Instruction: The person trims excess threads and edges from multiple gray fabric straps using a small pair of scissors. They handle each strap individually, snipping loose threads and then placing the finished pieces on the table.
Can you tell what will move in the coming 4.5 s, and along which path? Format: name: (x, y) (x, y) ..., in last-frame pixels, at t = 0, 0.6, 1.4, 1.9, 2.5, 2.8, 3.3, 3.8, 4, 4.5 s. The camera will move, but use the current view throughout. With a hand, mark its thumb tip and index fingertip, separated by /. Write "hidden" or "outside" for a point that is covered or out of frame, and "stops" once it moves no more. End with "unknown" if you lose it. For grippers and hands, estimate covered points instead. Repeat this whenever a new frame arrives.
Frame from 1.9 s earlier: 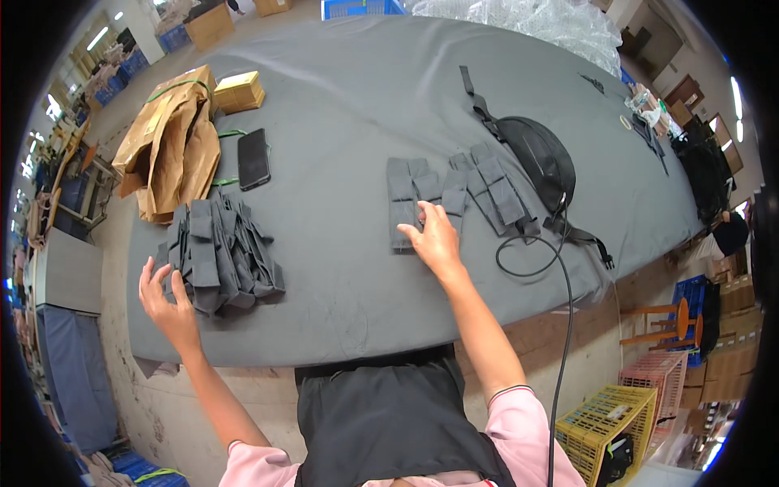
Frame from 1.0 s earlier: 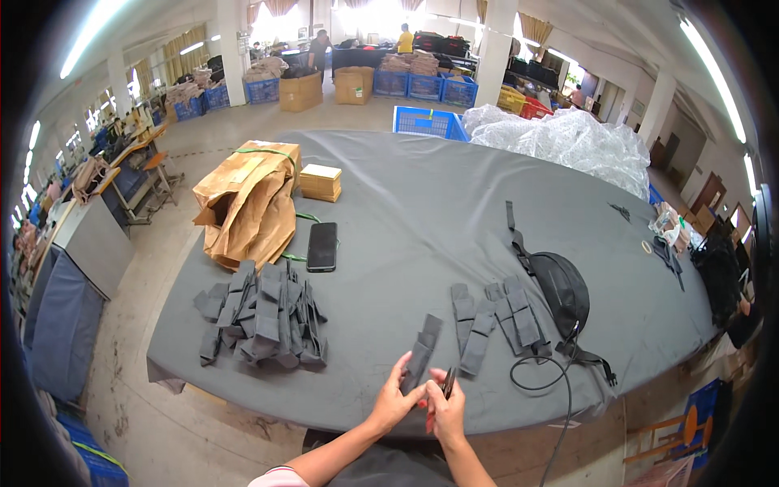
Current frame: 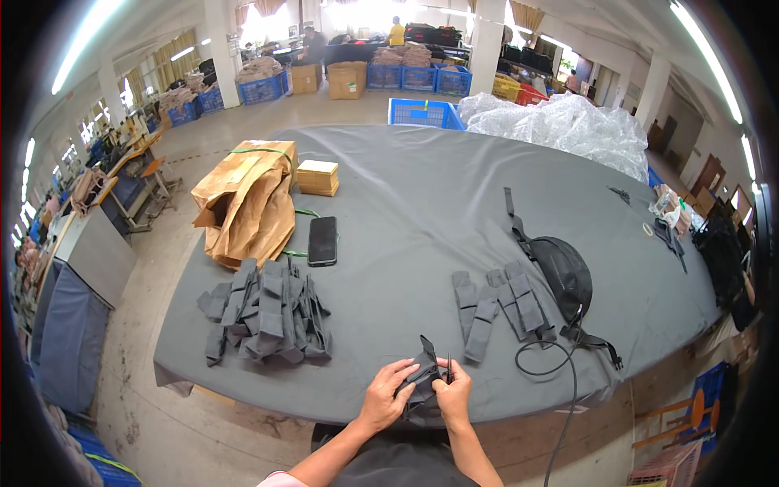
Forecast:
gray fabric strap: (422, 373) (413, 396) (405, 411) (402, 412) (396, 419) (394, 422) (408, 404) (414, 386) (403, 374) (407, 373)
small thread snips: (449, 374) (461, 389) (436, 397) (424, 396) (426, 410) (420, 413) (435, 418) (440, 397) (437, 411) (421, 405)
left hand: (410, 384)/(417, 367) (410, 368)/(407, 386) (400, 370)/(406, 389) (401, 372)/(407, 392) (406, 375)/(409, 398) (408, 380)/(412, 404) (410, 382)/(411, 384) (408, 409)/(401, 381) (400, 401)/(389, 374) (403, 405)/(391, 375)
right hand: (435, 382)/(433, 363) (434, 393)/(440, 380) (434, 404)/(437, 384) (430, 404)/(427, 386) (434, 416)/(430, 403) (427, 418)/(425, 407) (419, 420)/(422, 400) (427, 399)/(432, 387) (435, 414)/(437, 398) (438, 413)/(430, 398)

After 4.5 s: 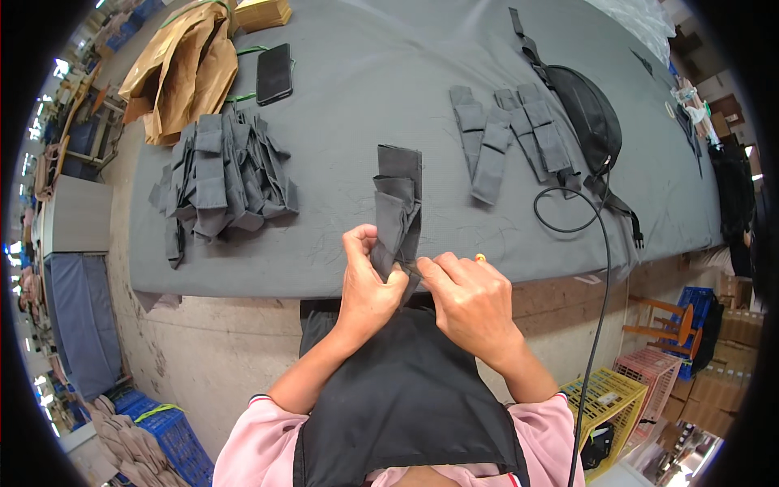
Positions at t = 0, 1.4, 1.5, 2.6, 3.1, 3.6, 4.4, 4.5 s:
gray fabric strap: (398, 222) (378, 219) (378, 220) (391, 235) (363, 226) (367, 231) (373, 236) (373, 237)
small thread snips: (419, 273) (410, 282) (409, 282) (403, 281) (410, 302) (391, 302) stops
left hand: (395, 271)/(374, 229) (350, 221)/(387, 225) (352, 222)/(386, 226) (369, 233)/(386, 242) (337, 217)/(359, 211) (343, 219)/(362, 214) (347, 219)/(368, 218) (346, 221)/(369, 218)
right hand: (442, 284)/(430, 263) (405, 287)/(411, 267) (403, 287)/(407, 267) (408, 287)/(409, 272) (397, 310)/(406, 286) (398, 308)/(396, 289) (396, 309)/(395, 292) (396, 310)/(394, 295)

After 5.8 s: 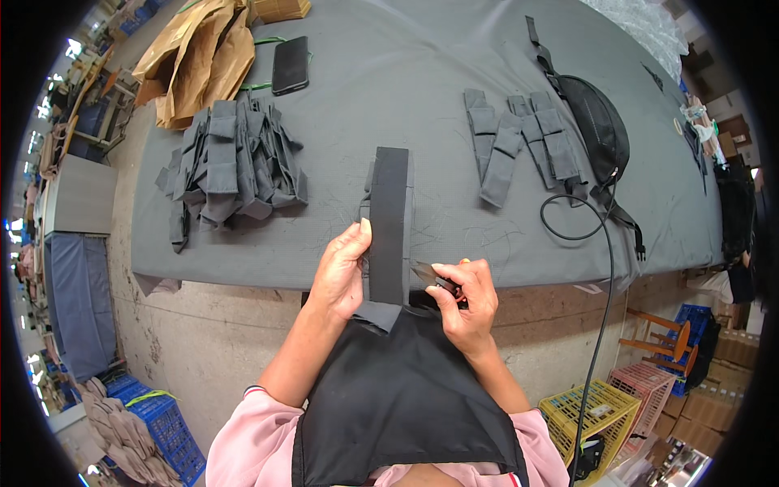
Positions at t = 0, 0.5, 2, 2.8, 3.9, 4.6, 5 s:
gray fabric strap: (388, 236) (393, 239) (388, 242) (406, 242) (398, 264) (403, 269) (405, 274)
small thread snips: (438, 280) (436, 280) (386, 286) (428, 269) (444, 254) (457, 261) (435, 257)
left hand: (365, 224)/(380, 226) (372, 225)/(385, 227) (396, 245)/(395, 271) (380, 236)/(408, 238) (381, 236)/(408, 235) (387, 241)/(413, 240) (399, 249)/(422, 247)
right hand: (429, 283)/(438, 266) (431, 282)/(437, 269) (385, 292)/(388, 275) (401, 274)/(414, 251) (447, 264)/(451, 241) (453, 269)/(461, 251) (432, 264)/(439, 246)

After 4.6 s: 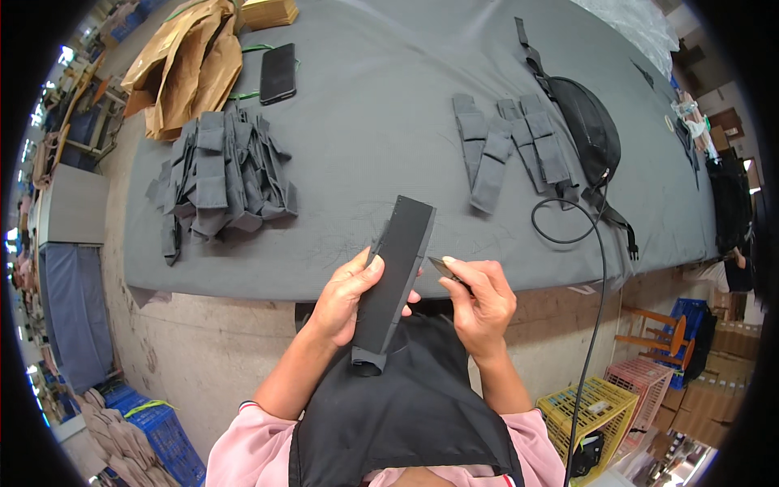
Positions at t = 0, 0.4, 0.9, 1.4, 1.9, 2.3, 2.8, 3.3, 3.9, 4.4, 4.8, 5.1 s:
gray fabric strap: (393, 280) (396, 285) (397, 287) (402, 298) (396, 302) (387, 302) (390, 288) (383, 277) (385, 276) (403, 287) (394, 284) (395, 286)
small thread snips: (447, 270) (425, 267) (422, 267) (466, 237) (458, 249) (455, 265) (462, 262) (484, 269) (465, 268) (458, 231) (449, 280) (432, 272)
left hand: (377, 253)/(402, 251) (389, 261)/(412, 257) (388, 261)/(410, 261) (392, 251)/(430, 244) (403, 253)/(431, 237) (408, 256)/(418, 238) (420, 275)/(429, 238) (418, 280)/(423, 243) (417, 277)/(424, 245) (409, 287)/(414, 260) (405, 266)/(409, 261) (406, 271)/(412, 266)
right hand: (443, 278)/(450, 260) (422, 274)/(429, 256) (426, 275)/(431, 262) (441, 245)/(443, 248) (448, 251)/(453, 236) (444, 268)/(453, 250) (431, 258)/(444, 257) (463, 265)/(483, 243) (455, 268)/(468, 255) (436, 232)/(442, 241) (444, 284)/(454, 265) (434, 280)/(437, 263)

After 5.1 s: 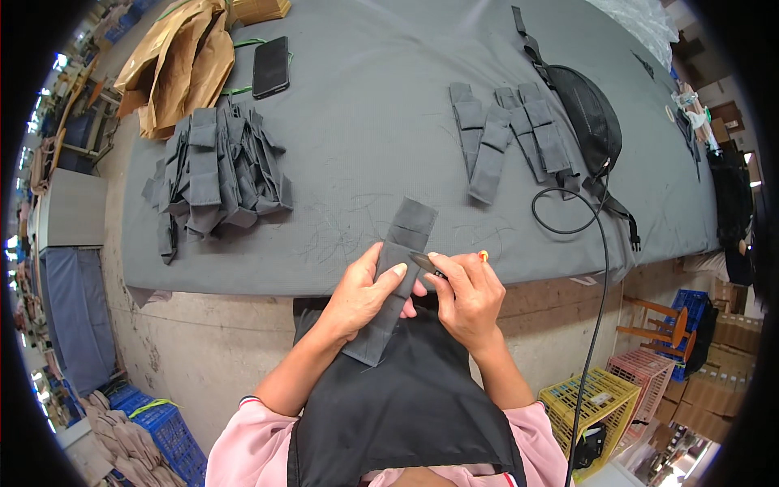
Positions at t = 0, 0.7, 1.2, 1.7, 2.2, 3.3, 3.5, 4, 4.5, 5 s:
gray fabric strap: (392, 280) (395, 286) (399, 295) (399, 297) (393, 295) (388, 268) (385, 267) (387, 267) (388, 273) (397, 281)
small thread snips: (430, 265) (418, 261) (424, 269) (421, 270) (434, 289) (428, 291) (424, 287) (435, 288) (425, 287) (427, 300)
left hand: (404, 264)/(410, 259) (403, 270)/(414, 256) (397, 270)/(422, 263) (396, 272)/(420, 269) (396, 269)/(402, 259) (395, 285)/(362, 219) (396, 280)/(355, 219) (394, 280)/(360, 220) (396, 281)/(365, 223) (409, 281)/(385, 231)
right hand: (432, 274)/(435, 257) (425, 270)/(429, 253) (422, 276)/(426, 258) (425, 278)/(431, 263) (407, 283)/(423, 284) (425, 299)/(438, 283) (423, 297)/(433, 281) (428, 293)/(438, 281) (426, 297)/(434, 285) (405, 291)/(407, 283)

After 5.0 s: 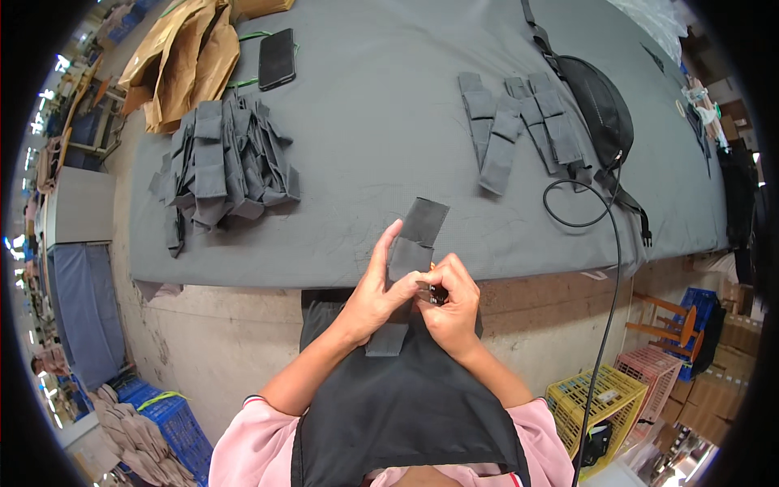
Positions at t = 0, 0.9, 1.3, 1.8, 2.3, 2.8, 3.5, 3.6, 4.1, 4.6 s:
gray fabric strap: (405, 273) (391, 305) (390, 306) (386, 267) (399, 284) (401, 279) (401, 278) (401, 277) (405, 281) (407, 285)
small thread snips: (436, 292) (412, 299) (408, 300) (437, 295) (428, 290) (446, 263) (453, 264) (458, 265) (418, 260) (415, 259)
left hand: (417, 274)/(393, 223) (414, 315)/(413, 251) (414, 315)/(415, 253) (396, 259)/(399, 234) (387, 259)/(420, 255) (408, 287)/(410, 246) (410, 286)/(414, 251) (410, 285)/(414, 250) (416, 291)/(416, 254) (419, 294)/(420, 257)
right hand: (413, 283)/(415, 276) (421, 303)/(418, 286) (421, 305)/(417, 290) (431, 299)/(435, 278) (419, 295)/(423, 280) (444, 271)/(449, 252) (446, 264)/(447, 251) (446, 268)/(450, 254) (434, 272)/(427, 249) (432, 272)/(426, 247)

